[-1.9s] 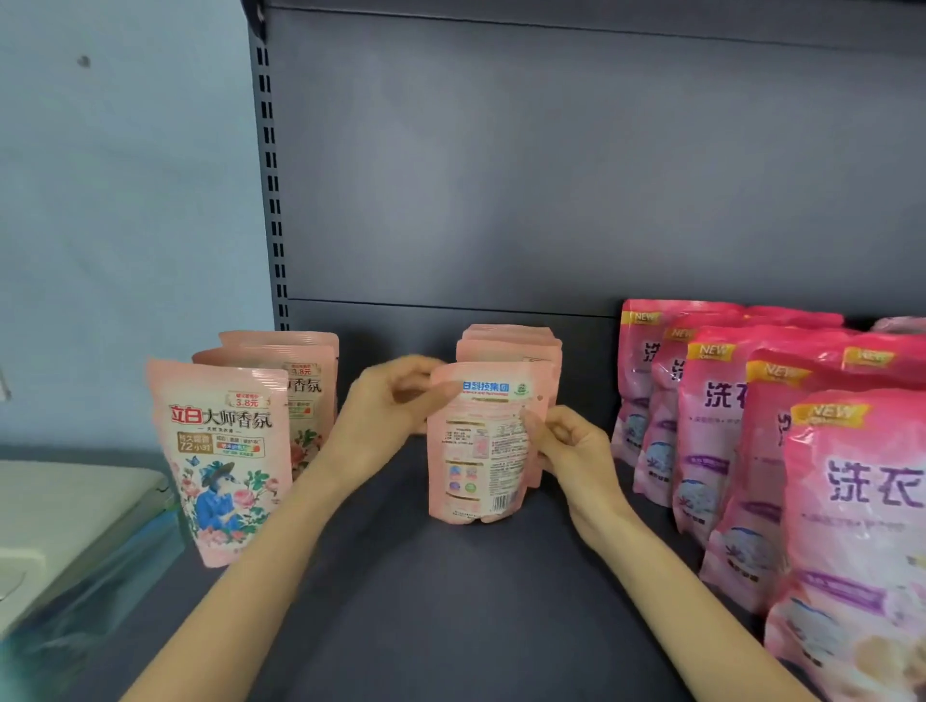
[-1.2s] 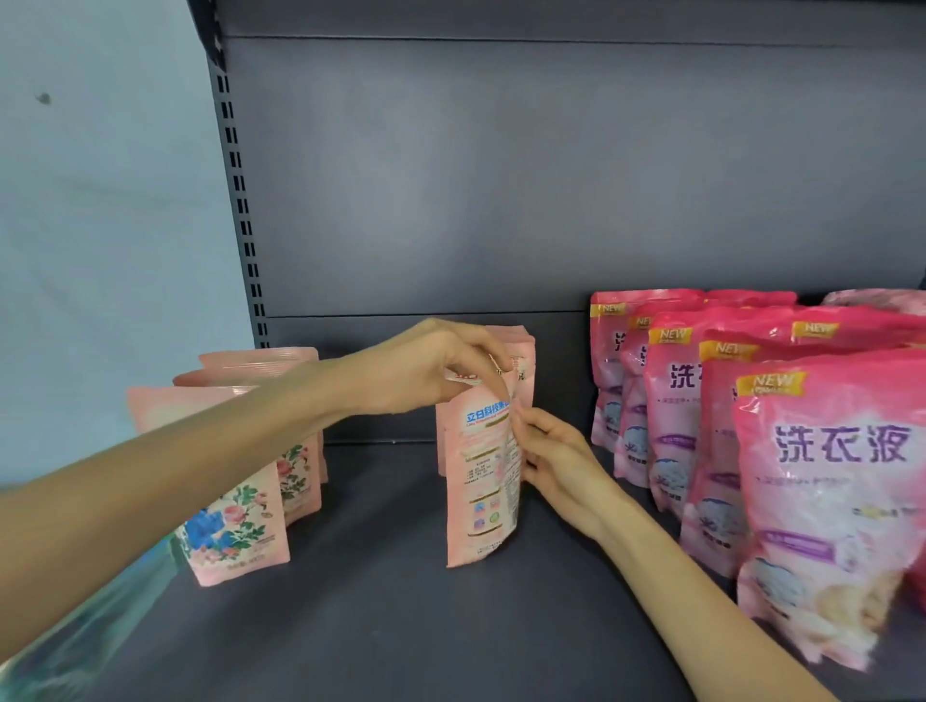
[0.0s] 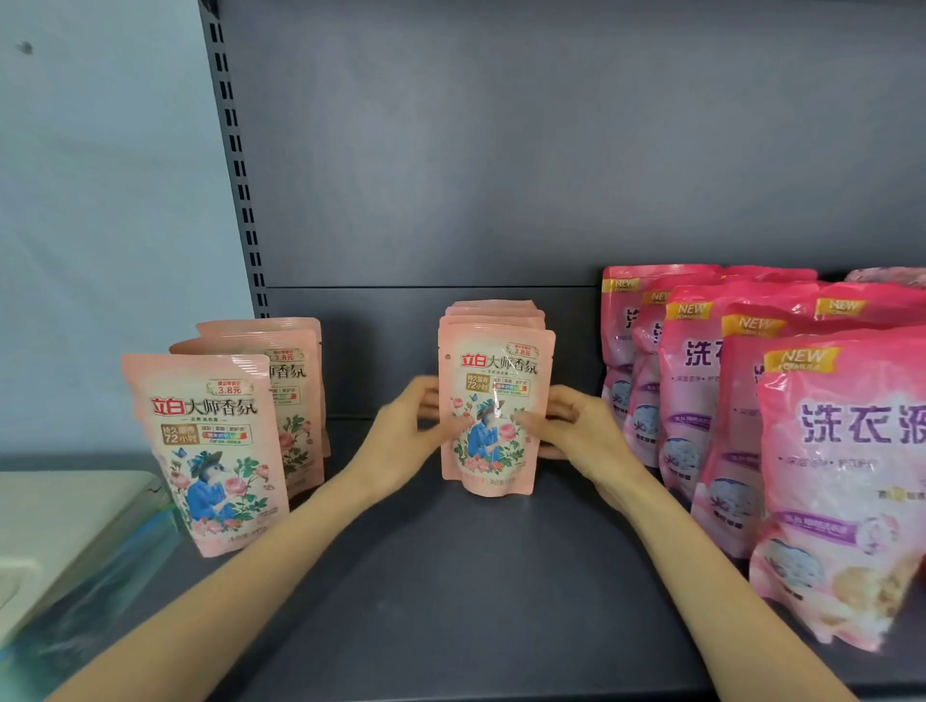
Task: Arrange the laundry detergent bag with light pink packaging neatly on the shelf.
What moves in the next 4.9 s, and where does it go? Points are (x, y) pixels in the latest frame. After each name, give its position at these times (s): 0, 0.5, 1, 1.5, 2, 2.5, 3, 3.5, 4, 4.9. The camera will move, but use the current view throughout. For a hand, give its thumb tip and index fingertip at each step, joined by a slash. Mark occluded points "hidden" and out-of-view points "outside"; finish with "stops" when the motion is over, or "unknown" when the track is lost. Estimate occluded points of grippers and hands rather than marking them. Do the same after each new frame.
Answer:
light pink detergent pouch: (268, 384) (268, 384) (268, 384) (268, 384) (268, 384) (268, 384) (268, 384) (268, 384) (268, 382) (322, 257)
left hand: (465, 417)/(455, 387) (452, 446)/(453, 439) (453, 461)/(455, 443) (452, 455)/(453, 446) (448, 470)/(432, 420) (384, 496)/(353, 451) (224, 387)/(207, 316) (151, 305)/(185, 290) (244, 331)/(241, 330) (288, 179)/(288, 189)
right hand: (516, 416)/(517, 399) (523, 450)/(513, 430) (529, 459)/(533, 456) (522, 451)/(531, 453) (523, 480)/(547, 425) (513, 468)/(525, 396) (384, 392)/(405, 321) (276, 294)/(286, 274) (284, 331)/(295, 334) (375, 193)/(371, 201)

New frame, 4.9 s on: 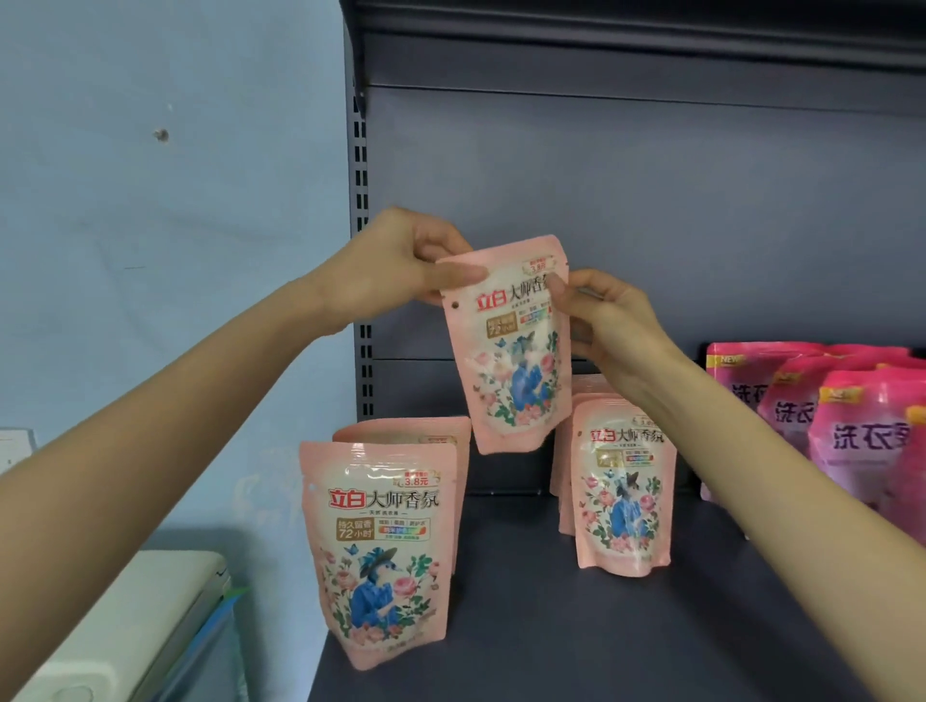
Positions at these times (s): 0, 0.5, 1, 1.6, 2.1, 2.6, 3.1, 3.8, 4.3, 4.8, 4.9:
light pink detergent pouch: (511, 344) (613, 464) (632, 480) (599, 477) (658, 508) (698, 576) (741, 542) (650, 514) (661, 512) stops
left hand: (482, 271)/(479, 279) (597, 355)/(621, 304) (622, 367)/(609, 380) (597, 367)/(585, 372) (633, 362)/(632, 400) (680, 465)/(703, 454) (688, 450)/(694, 449) (589, 508)/(588, 498) (604, 512)/(609, 509) (605, 610)/(556, 572) (570, 624)/(518, 592)
right hand: (544, 281)/(545, 289) (565, 370)/(576, 355) (614, 451)/(608, 463) (635, 440)/(613, 423) (670, 451)/(651, 444) (664, 493)/(633, 489) (715, 463)/(679, 466) (673, 532)/(682, 543) (684, 532)/(692, 541) (724, 598)/(710, 517) (741, 590)/(729, 501)

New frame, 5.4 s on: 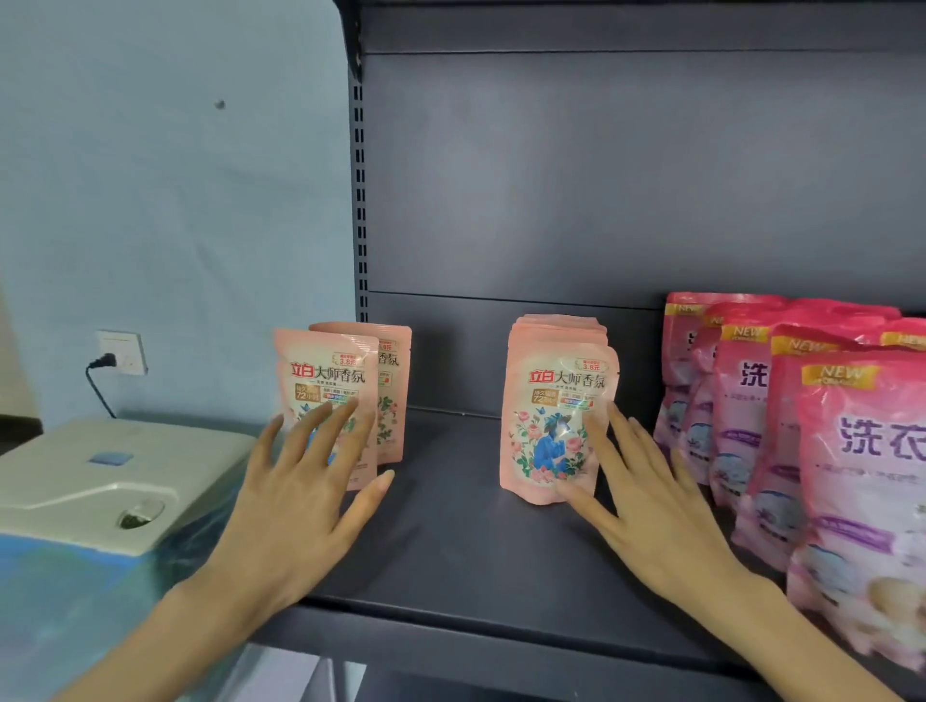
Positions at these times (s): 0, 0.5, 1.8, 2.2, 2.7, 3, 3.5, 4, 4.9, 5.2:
light pink detergent pouch: (327, 410) (327, 410) (344, 420) (347, 462) (372, 435) (360, 424) (364, 432) (434, 482) (528, 438) (564, 446)
left hand: (380, 464)/(354, 427) (283, 360)/(282, 320) (294, 322)/(313, 339) (348, 365)/(382, 351) (373, 354)/(369, 360) (379, 346)/(367, 350) (380, 344)/(376, 348) (416, 366)/(443, 327) (531, 354)/(534, 356) (540, 376)/(549, 380)
right hand: (564, 481)/(594, 401) (370, 426)/(412, 341) (385, 375)/(376, 375) (355, 392)/(358, 388) (417, 372)/(387, 379) (439, 368)/(416, 375) (430, 388)/(419, 392) (453, 390)/(428, 397) (562, 460)/(556, 454) (598, 467)/(598, 473)

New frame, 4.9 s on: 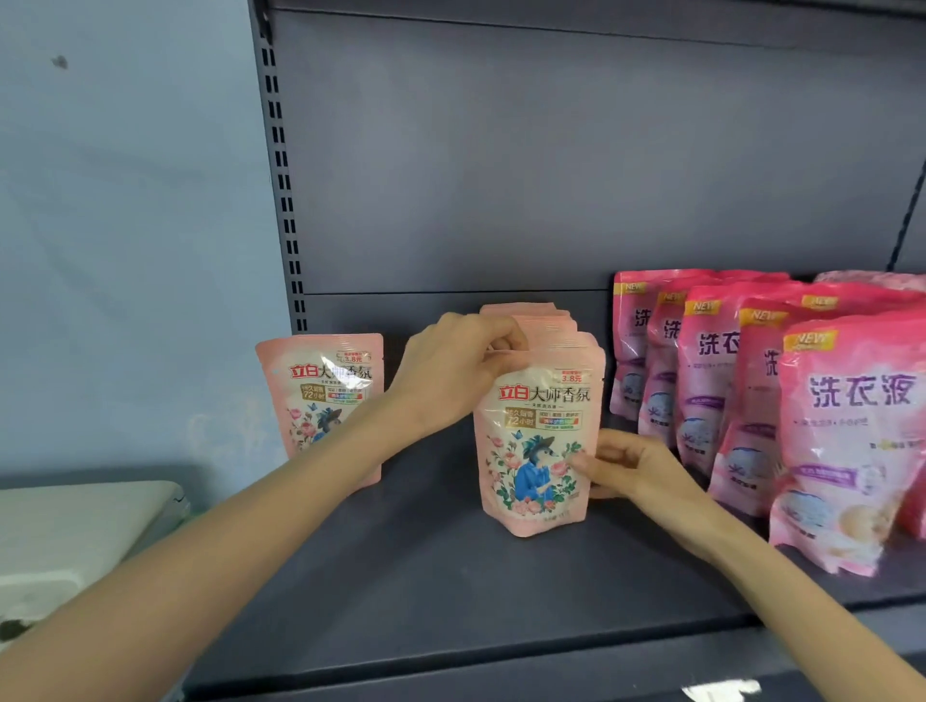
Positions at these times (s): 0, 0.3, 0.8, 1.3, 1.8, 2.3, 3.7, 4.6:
light pink detergent pouch: (537, 439) (578, 442) (568, 439) (565, 439) (563, 442) (563, 442) (563, 442) hidden
light pink detergent pouch: (326, 411) (326, 411) (326, 411) (326, 411) (326, 411) (326, 411) (455, 489) (612, 471)
left hand: (528, 351)/(528, 352) (541, 373)/(550, 376) (519, 495)/(518, 495) (507, 496)/(510, 481) (374, 515)/(371, 466) (284, 401)/(275, 343) (411, 379)/(417, 386) (560, 391)/(550, 365)
right hand: (566, 453)/(554, 447) (603, 455)/(601, 460) (597, 487)/(602, 485) (597, 492)/(594, 474) (554, 553)/(590, 522) (367, 454)/(406, 390) (530, 378)/(519, 382) (630, 425)/(652, 377)

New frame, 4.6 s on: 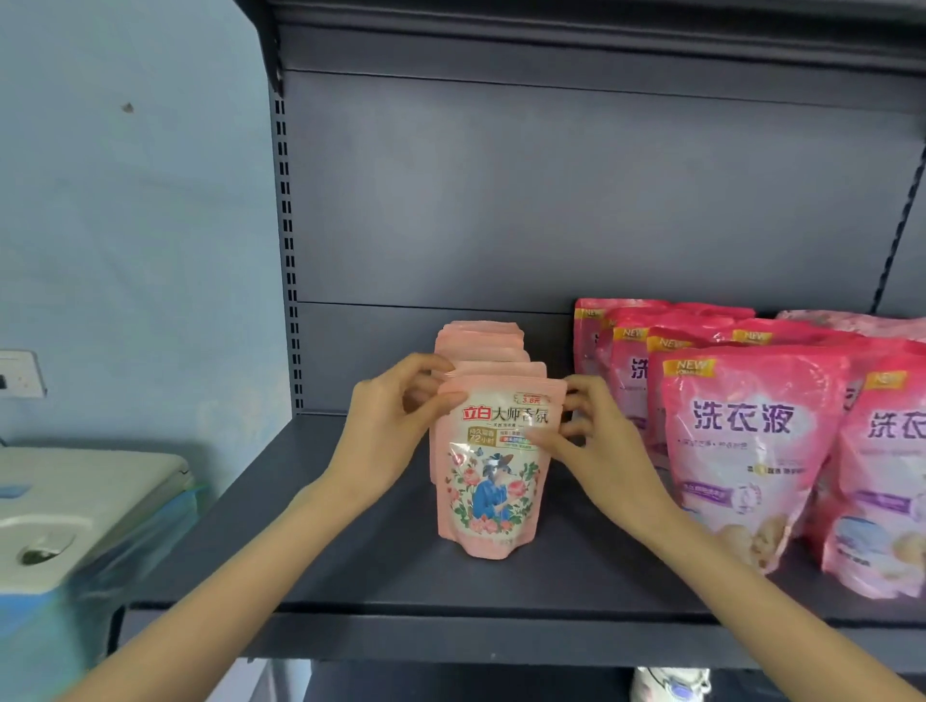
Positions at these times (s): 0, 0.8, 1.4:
left hand: (460, 393)/(455, 371) (515, 515)/(500, 433) (530, 514)/(507, 433)
right hand: (526, 429)/(549, 389) (550, 477)/(554, 448) (686, 520)/(731, 439)

